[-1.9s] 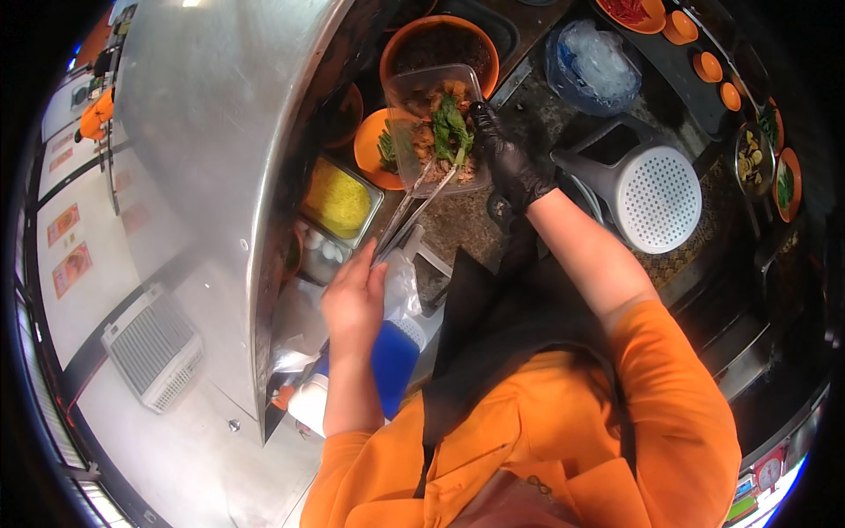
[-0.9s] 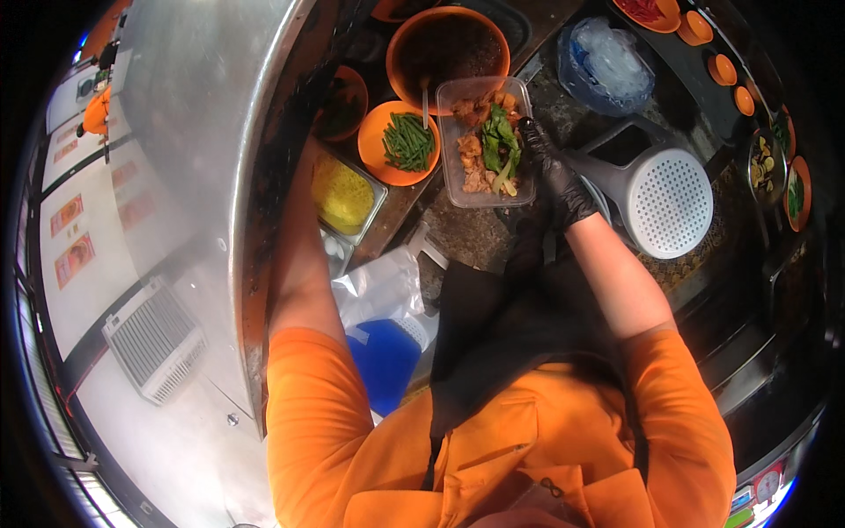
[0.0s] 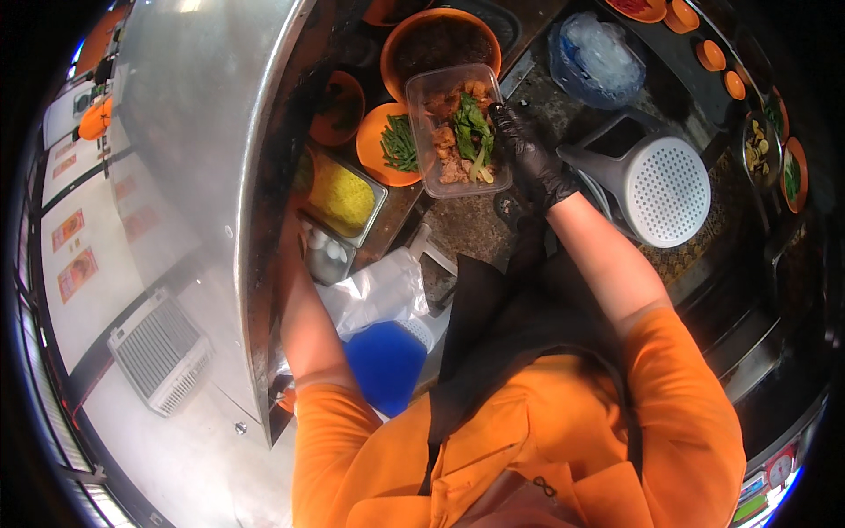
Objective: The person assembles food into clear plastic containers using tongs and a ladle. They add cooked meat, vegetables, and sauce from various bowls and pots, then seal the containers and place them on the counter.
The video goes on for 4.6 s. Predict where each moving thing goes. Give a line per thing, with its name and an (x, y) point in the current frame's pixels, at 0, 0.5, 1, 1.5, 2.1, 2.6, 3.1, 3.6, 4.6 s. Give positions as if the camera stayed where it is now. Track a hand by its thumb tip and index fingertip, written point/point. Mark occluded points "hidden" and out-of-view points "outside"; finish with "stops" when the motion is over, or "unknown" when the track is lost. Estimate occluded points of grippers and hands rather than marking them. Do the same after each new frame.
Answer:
clear plastic food container: (458, 131) (459, 159) (540, 260) (577, 209) (513, 146) (519, 115) (517, 113) (515, 115) (502, 130)
metal tongs: hidden hidden hidden hidden (304, 163) (480, 198) (473, 179) (454, 179) hidden
bunch of cooked leafy greens: (473, 131) (473, 131) (473, 131) (473, 131) (473, 131) (473, 131) (530, 107) (512, 110) (505, 128)
left hand: (276, 187)/(269, 181) (281, 203)/(272, 195) (293, 172)/(288, 164) (311, 153)/(309, 149) (304, 181)/(294, 173) (455, 238)/(449, 208) (437, 223)/(435, 203) (410, 233)/(410, 212) (305, 184)/(300, 179)
right hand: (491, 117)/(486, 109) (510, 145)/(497, 121) (620, 295)/(623, 186) (668, 327)/(637, 196) (553, 138)/(538, 112) (546, 115)/(556, 97) (543, 119)/(556, 89) (545, 116)/(549, 96) (533, 123)/(527, 108)

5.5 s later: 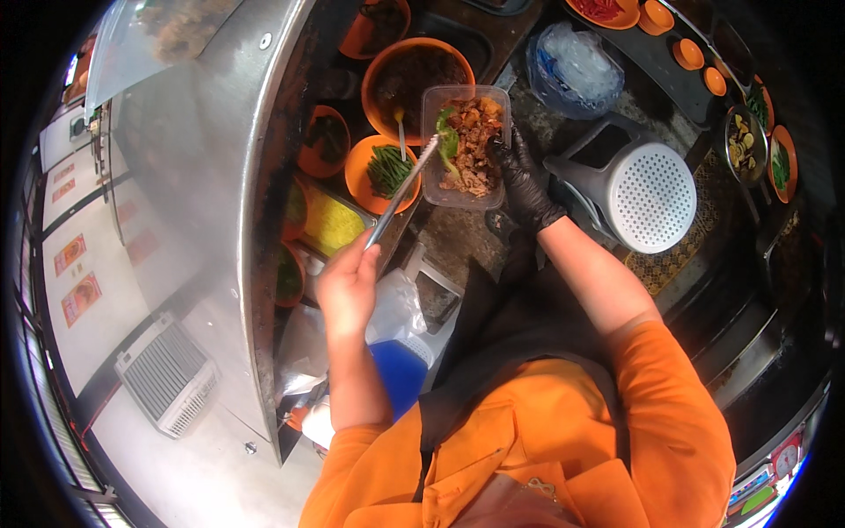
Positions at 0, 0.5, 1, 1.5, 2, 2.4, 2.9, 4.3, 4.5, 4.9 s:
clear plastic food container: (466, 147) (461, 147) (555, 145) (704, 189) (738, 219) (766, 201) (773, 173) (767, 185) stops
metal tongs: (403, 193) (380, 134) (360, 82) (781, 87) (787, 111) (792, 113) hidden hidden (792, 115) (786, 135)
left hand: (374, 248)/(366, 229) (277, 232)/(278, 224) (340, 143)/(335, 126) (763, 68)/(757, 49) unknown
right hand: (492, 140)/(494, 115) (485, 141)/(487, 121) (589, 151)/(586, 127) (726, 214)/(716, 196) (749, 245)/(742, 231) (776, 228)/(764, 213) (787, 204)/(776, 187) (777, 218)/(764, 201) (774, 213)/(763, 198) (771, 220)/(758, 199)

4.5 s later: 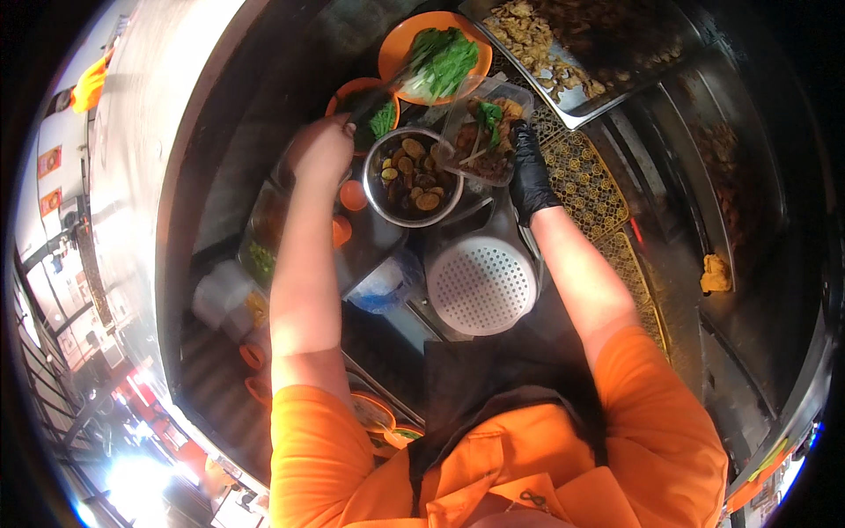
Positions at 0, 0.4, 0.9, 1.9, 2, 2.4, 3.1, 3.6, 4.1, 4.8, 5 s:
clear plastic food container: (486, 133) (494, 139) (500, 141) (471, 136) (464, 139) (469, 147) (445, 146) (423, 151) (441, 157) (463, 157) (511, 165)
metal tongs: (379, 98) (409, 114) (386, 86) (407, 185) (404, 178) (327, 160) (327, 160) (314, 167) (349, 151) (336, 227) (389, 231)
bok choy piece: hidden hidden (438, 57) (459, 129) (450, 132) (434, 142) stops
left hand: (348, 125)/(345, 118) (370, 135)/(372, 132) (360, 111)/(355, 104) (372, 234)/(363, 212) (374, 222)/(365, 200) (309, 186)/(302, 184) (308, 191)/(302, 186) (299, 191)/(290, 180) (336, 178)/(334, 175) (329, 256)/(319, 240) (367, 262)/(361, 250)
right hand: (523, 126)/(514, 119) (531, 137)/(516, 130) (539, 141)/(525, 133) (505, 125)/(495, 118) (497, 129)/(490, 120) (503, 135)/(494, 125) (478, 130)/(468, 122) (447, 132)/(445, 120) (471, 142)/(463, 135) (499, 140)/(486, 134) (546, 157)/(534, 148)

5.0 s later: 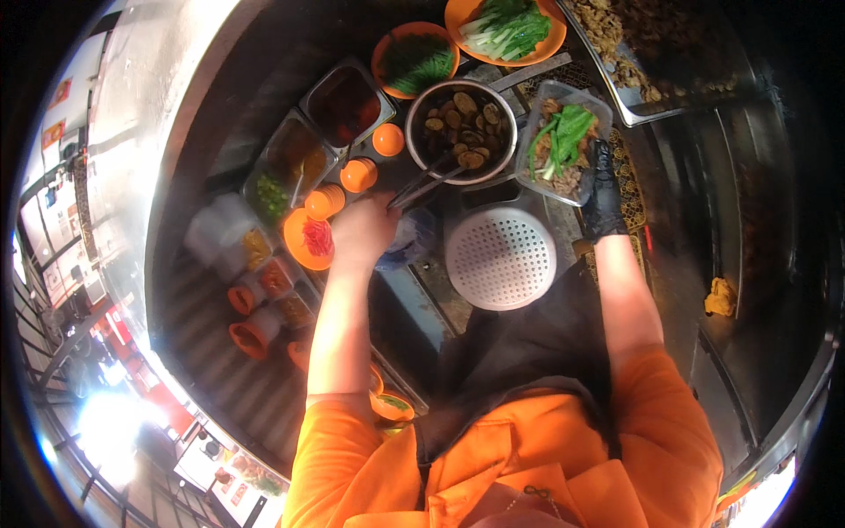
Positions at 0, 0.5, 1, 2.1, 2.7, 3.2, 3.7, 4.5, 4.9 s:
clear plastic food container: (562, 143) (560, 174) (533, 171) (557, 186) (567, 214) (251, 426) (203, 361) (221, 447) (221, 447)
clear plastic food container: (253, 475) (253, 475) (253, 475) (253, 475) (253, 475) (253, 475) (253, 475) (327, 486) (380, 426)
metal tongs: (425, 182) (431, 179) (474, 193) (426, 173) (389, 247) (282, 519) (233, 472) (298, 471) (365, 456)
round eggplant slice: (470, 160) (476, 155) (541, 173) (570, 205) (570, 205) (570, 205) (570, 205) (570, 205) hidden
left hand: (396, 211)/(390, 197) (395, 208)/(391, 193) (424, 232)/(417, 206) (406, 197)/(400, 185) (397, 316)/(370, 294) (303, 502)/(291, 503) (259, 466)/(258, 461) (354, 487)/(346, 482) (374, 480)/(359, 468)
right hand: (602, 144)/(586, 133) (595, 173)/(588, 164) (570, 167)/(557, 154) (592, 180)/(569, 171) (602, 205)/(587, 192) (220, 412)/(229, 370) (175, 356)/(181, 334) (349, 508)/(330, 459) (408, 437)/(382, 387)

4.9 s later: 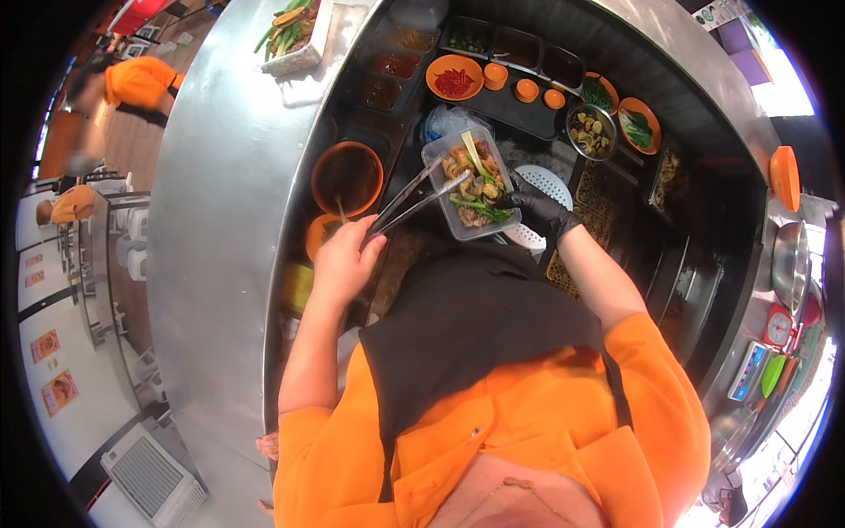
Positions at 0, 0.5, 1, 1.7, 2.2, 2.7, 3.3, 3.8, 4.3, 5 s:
clear plastic food container: (471, 183) (456, 188) (446, 182) (439, 180) (422, 177) (408, 164) (427, 165) (435, 174) (432, 172) (430, 168)
metal tongs: (417, 199) (403, 210) (404, 220) (408, 218) (391, 211) (313, 179) (361, 181) (408, 197) (367, 191) (296, 191)
left hand: (380, 238)/(372, 217) (370, 246)/(368, 234) (373, 255)/(365, 238) (378, 251)/(373, 235) (363, 245)/(358, 240) (313, 194)/(315, 196) (350, 201)/(343, 186) (382, 216)/(383, 201) (347, 217)/(342, 206) (298, 195)/(283, 192)
right hand: (501, 203)/(488, 167) (483, 205)/(471, 170) (469, 203)/(460, 168) (458, 203)/(452, 168) (441, 195)/(434, 170) (427, 181)/(420, 167) (448, 183)/(436, 160) (461, 191)/(442, 165) (454, 190)/(441, 166) (452, 184)/(441, 167)

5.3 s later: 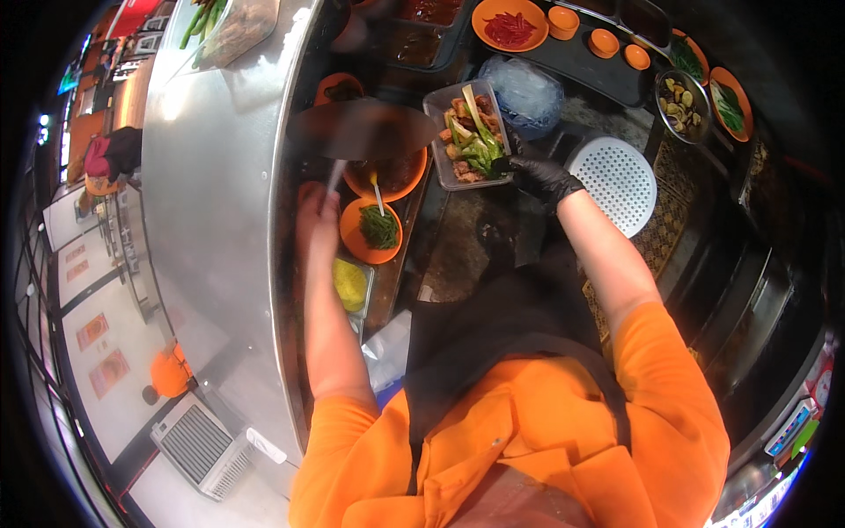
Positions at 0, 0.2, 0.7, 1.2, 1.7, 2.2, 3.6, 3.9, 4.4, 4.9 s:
clear plastic food container: (469, 135) (469, 134) (463, 133) (462, 131) (464, 133) (466, 134) (455, 142) (453, 154) (445, 153) (444, 161)
metal tongs: (335, 177) (420, 191) (414, 177) (317, 134) (338, 125) (405, 169) (371, 201) (354, 244) (426, 215) (420, 220)
left hand: (333, 193)/(323, 184) (386, 227)/(375, 210) (388, 217)/(383, 205) (310, 160)/(300, 162) (328, 161)/(318, 154) (382, 199)/(378, 176) (350, 248)/(348, 237) (353, 273)/(340, 269) (406, 256)/(393, 243) (393, 256)/(388, 245)
right hand: (501, 160)/(492, 131) (495, 162)/(495, 122) (482, 172)/(497, 119) (484, 164)/(493, 121) unknown

